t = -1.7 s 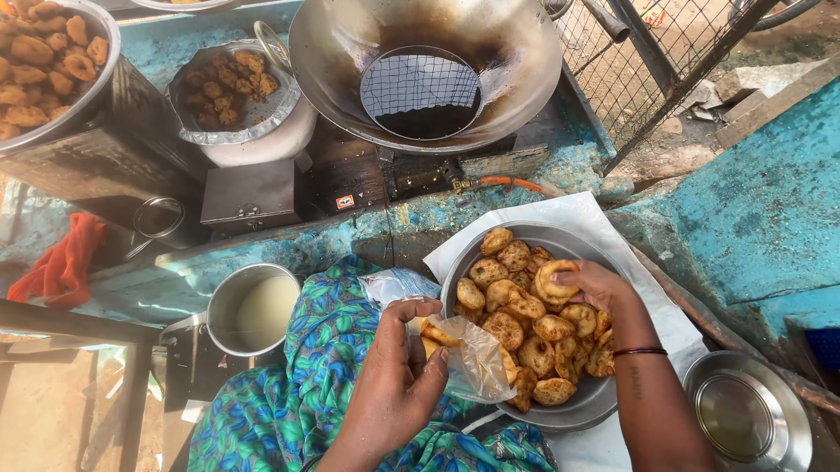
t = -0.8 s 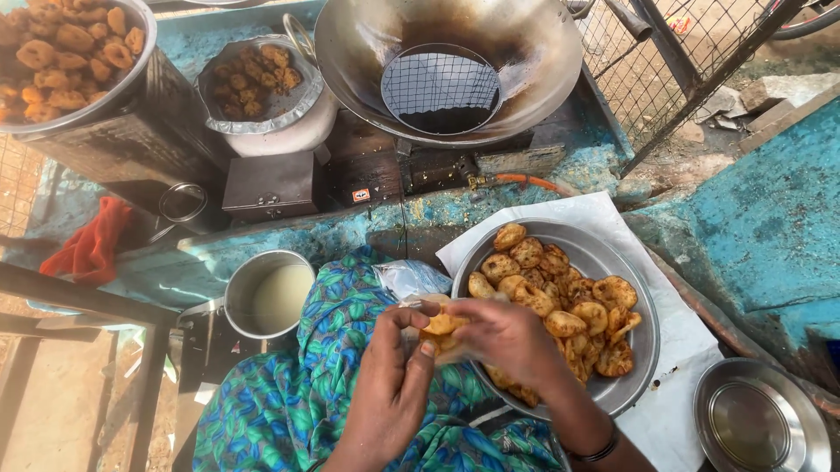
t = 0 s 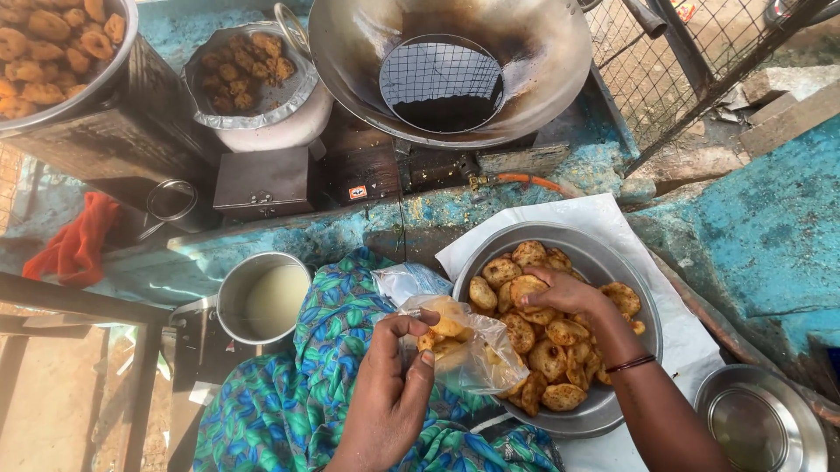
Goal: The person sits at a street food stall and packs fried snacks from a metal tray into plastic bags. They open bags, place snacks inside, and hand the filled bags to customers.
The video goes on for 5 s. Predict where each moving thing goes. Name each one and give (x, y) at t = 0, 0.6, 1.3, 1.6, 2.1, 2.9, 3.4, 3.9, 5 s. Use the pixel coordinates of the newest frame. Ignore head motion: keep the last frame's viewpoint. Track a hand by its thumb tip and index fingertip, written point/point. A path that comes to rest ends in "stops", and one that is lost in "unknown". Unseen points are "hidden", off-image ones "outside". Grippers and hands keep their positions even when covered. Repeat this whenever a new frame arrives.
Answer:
clear plastic bag: (466, 349) (471, 364) (473, 364) (472, 368) (467, 367) (477, 355) (470, 357) (468, 358) (457, 351)
handful of fried snacks: (528, 291) (577, 303) (555, 328) (554, 351) (534, 352) hidden hidden hidden hidden
handful of fried snacks: hidden hidden hidden hidden hidden (593, 326) (625, 318) (568, 298) hidden
left hand: (426, 356)/(423, 332) (438, 367)/(434, 341) (439, 371)/(434, 348) (441, 375)/(437, 349) (448, 380)/(444, 346) (429, 377)/(430, 329) (424, 374)/(422, 330) (429, 369)/(426, 325) (402, 365)/(397, 321)
right hand: (510, 302)/(518, 262) (576, 294)/(564, 270) (544, 344)/(566, 299) (548, 364)/(553, 322) (545, 373)/(535, 317) (588, 336)/(607, 312) (626, 319)/(624, 291) (552, 311)/(561, 278) (584, 354)/(589, 326)

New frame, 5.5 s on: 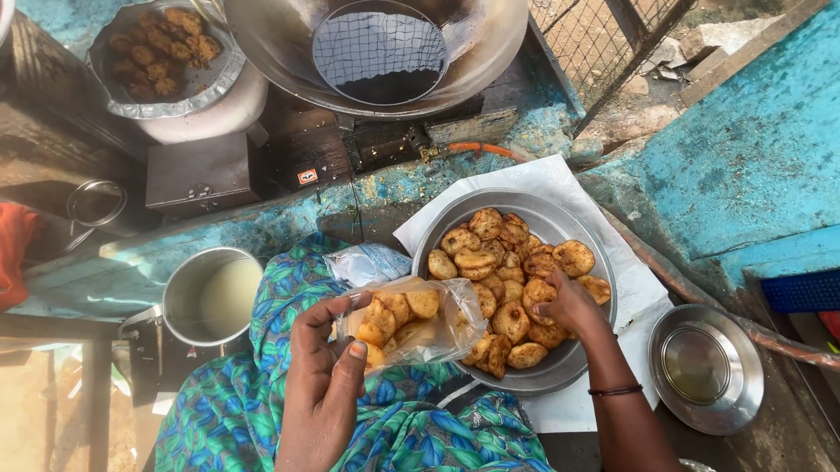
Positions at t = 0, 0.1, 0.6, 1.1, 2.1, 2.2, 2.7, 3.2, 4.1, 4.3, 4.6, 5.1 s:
clear plastic bag: (413, 323) (412, 323) (421, 324) (392, 326) outside outside outside hidden hidden hidden hidden hidden
clear plastic bag: hidden hidden hidden hidden hidden hidden hidden hidden hidden hidden (385, 271) (453, 315)
handful of fried snacks: (541, 296) (543, 299) (548, 277) (415, 304) hidden hidden hidden hidden hidden hidden hidden hidden
left hand: (353, 343)/(343, 303) (354, 344)/(344, 303) (372, 337)/(363, 299) (371, 329)/(360, 289) (490, 379)/(515, 321) (432, 341)/(447, 288) (349, 293)/(348, 258) (339, 272)/(333, 253) (371, 272)/(371, 260) (382, 278)/(363, 252) (397, 278)/(368, 246) (382, 277)/(361, 244)
right hand: (533, 307)/(550, 280) (534, 304)/(549, 278) (572, 274)/(567, 251) (438, 314)/(441, 257) outside outside outside (662, 271)/(659, 250) (403, 296)/(398, 284) (391, 281)/(392, 273) (392, 266)/(389, 266) (488, 258)/(477, 249)

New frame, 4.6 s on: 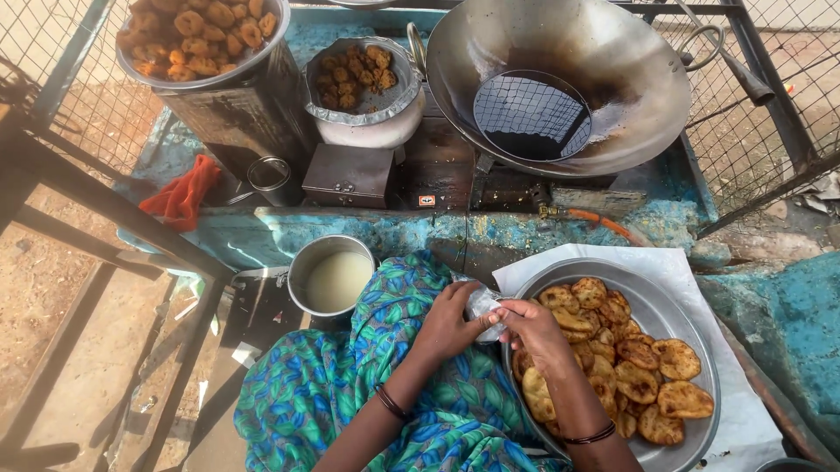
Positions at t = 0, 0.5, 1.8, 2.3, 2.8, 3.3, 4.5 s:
clear plastic bag: (486, 309) (553, 370) (506, 364) (481, 366) (480, 350) (483, 347) (466, 305)
left hand: (497, 319)/(477, 282) (482, 314)/(473, 278) (486, 338)/(483, 335) (461, 330)/(445, 343) (471, 328)/(464, 324) (476, 333)/(464, 313) (420, 309)/(407, 312)
right hand: (493, 307)/(489, 306) (604, 329)/(595, 316) (548, 343)/(540, 331) (531, 340)/(523, 328) (510, 344)/(504, 332) (504, 343)/(501, 330) (560, 344)/(566, 311)

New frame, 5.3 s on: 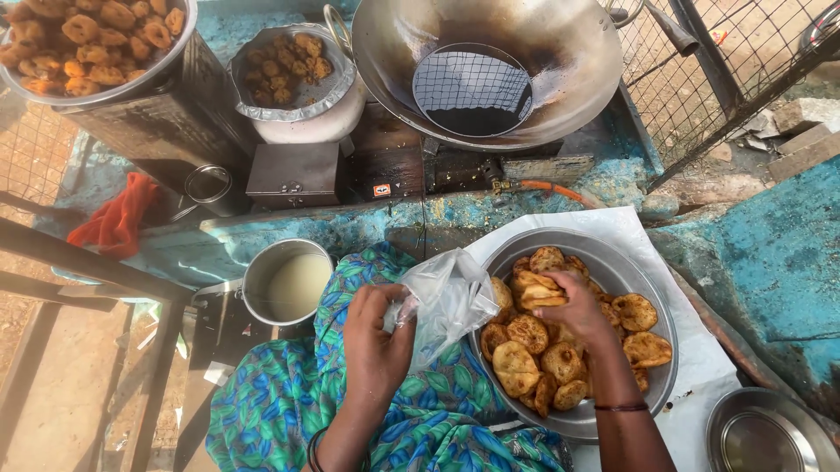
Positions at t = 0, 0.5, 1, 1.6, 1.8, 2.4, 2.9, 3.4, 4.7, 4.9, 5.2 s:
clear plastic bag: (444, 302) (461, 322) (451, 328) (449, 330) (451, 332) (439, 322) (448, 315) (447, 325) (445, 338) (451, 342) (442, 335)
handful of fried snacks: (538, 290) (430, 322) (429, 319) (425, 320) (426, 322) hidden hidden hidden hidden hidden hidden
handful of fried snacks: hidden hidden hidden (499, 291) (506, 285) (431, 334) hidden hidden hidden hidden hidden
handful of fried snacks: hidden hidden hidden hidden hidden hidden hidden (573, 349) (618, 387) (606, 375) (463, 337)
left hand: (410, 310)/(402, 294) (423, 322)/(422, 299) (421, 329)/(400, 282) (410, 340)/(396, 294) (416, 344)/(404, 299) (435, 350)/(429, 309) (412, 345)/(403, 302) (412, 357)/(402, 311) (448, 374)/(437, 320) (461, 383)/(451, 328) (468, 398)/(457, 342)
right hand: (531, 310)/(537, 269) (435, 359)/(440, 304) (522, 337)/(537, 295) (494, 308)/(502, 256) (497, 298)/(513, 253) (425, 351)/(443, 308) (577, 287)/(588, 273) (565, 353)/(577, 327) (638, 403)/(624, 357) (636, 392)/(615, 335) (452, 367)/(458, 308)

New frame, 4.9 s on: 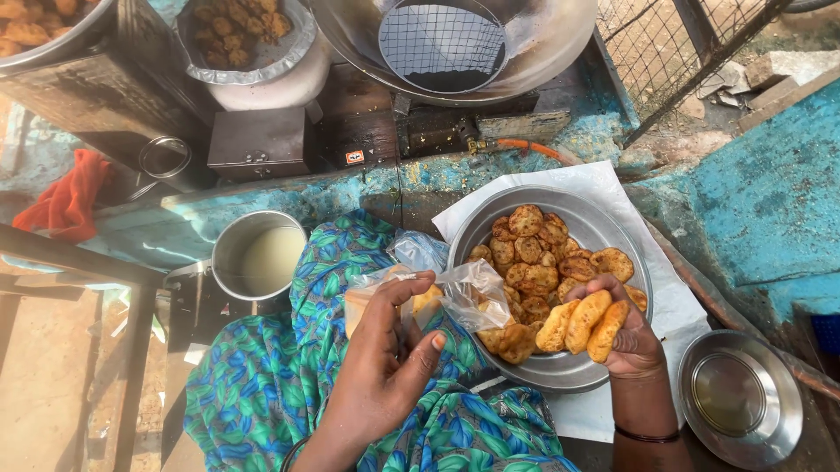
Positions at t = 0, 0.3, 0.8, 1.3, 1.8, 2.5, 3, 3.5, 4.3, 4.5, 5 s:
clear plastic bag: (427, 298) (417, 292) (443, 301) (443, 296) (443, 297) (430, 295) (427, 297) (429, 297) (430, 300) (432, 300) (406, 311)
handful of fried snacks: (584, 324) (441, 295) hidden hidden hidden hidden hidden hidden hidden hidden hidden
handful of fried snacks: hidden hidden hidden (526, 280) (543, 280) (420, 303) (408, 294) (408, 294) (408, 296) (408, 296) hidden
handful of fried snacks: hidden hidden hidden hidden hidden hidden (576, 269) (578, 293) (594, 271) (586, 266) (434, 292)
left hand: (439, 338)/(426, 283) (446, 352)/(433, 298) (409, 335)/(394, 281) (414, 335)/(397, 281) (419, 334)/(403, 281) (397, 342)/(393, 282) (389, 330)/(376, 280) (392, 331)/(377, 281) (395, 329)/(379, 280) (398, 328)/(383, 278) (383, 324)/(394, 273)
right hand: (614, 338)/(593, 285) (431, 325)/(436, 267) (600, 249)/(600, 228) (521, 301)/(523, 260) (540, 292)/(550, 263) (444, 306)/(445, 270) (563, 265)/(576, 253) (570, 296)/(583, 275) (599, 282)/(603, 255) (576, 271)/(587, 251) (448, 307)/(455, 254)

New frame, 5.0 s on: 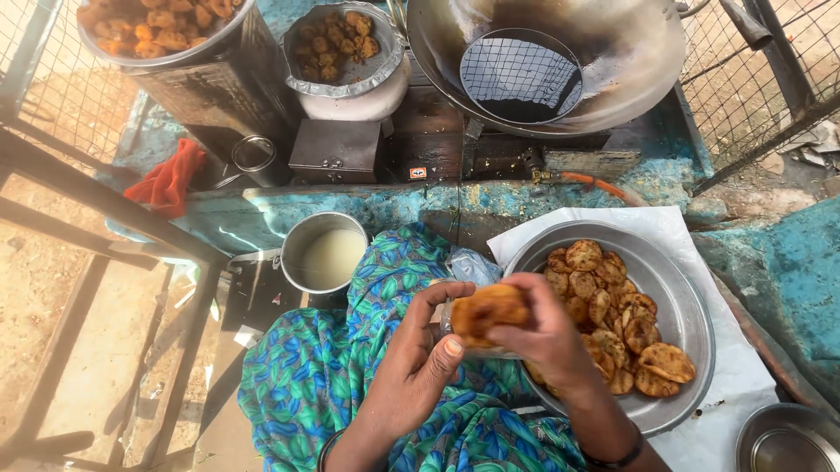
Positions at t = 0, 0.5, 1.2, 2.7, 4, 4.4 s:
clear plastic bag: (475, 328) (486, 305) (499, 321) (576, 320) (460, 345) (491, 265)
handful of fried snacks: (490, 315) (457, 288) hidden hidden hidden hidden
left hand: (457, 336)/(463, 290) (431, 278)/(433, 244) (498, 301)/(512, 248) (555, 273)/(543, 272) (498, 275)/(494, 267) (478, 257)/(465, 242)
right hand: (503, 332)/(514, 281) (579, 340)/(557, 316) (573, 377)/(557, 360) (637, 365)/(631, 362) (586, 332)/(601, 300) (584, 366)/(605, 331)

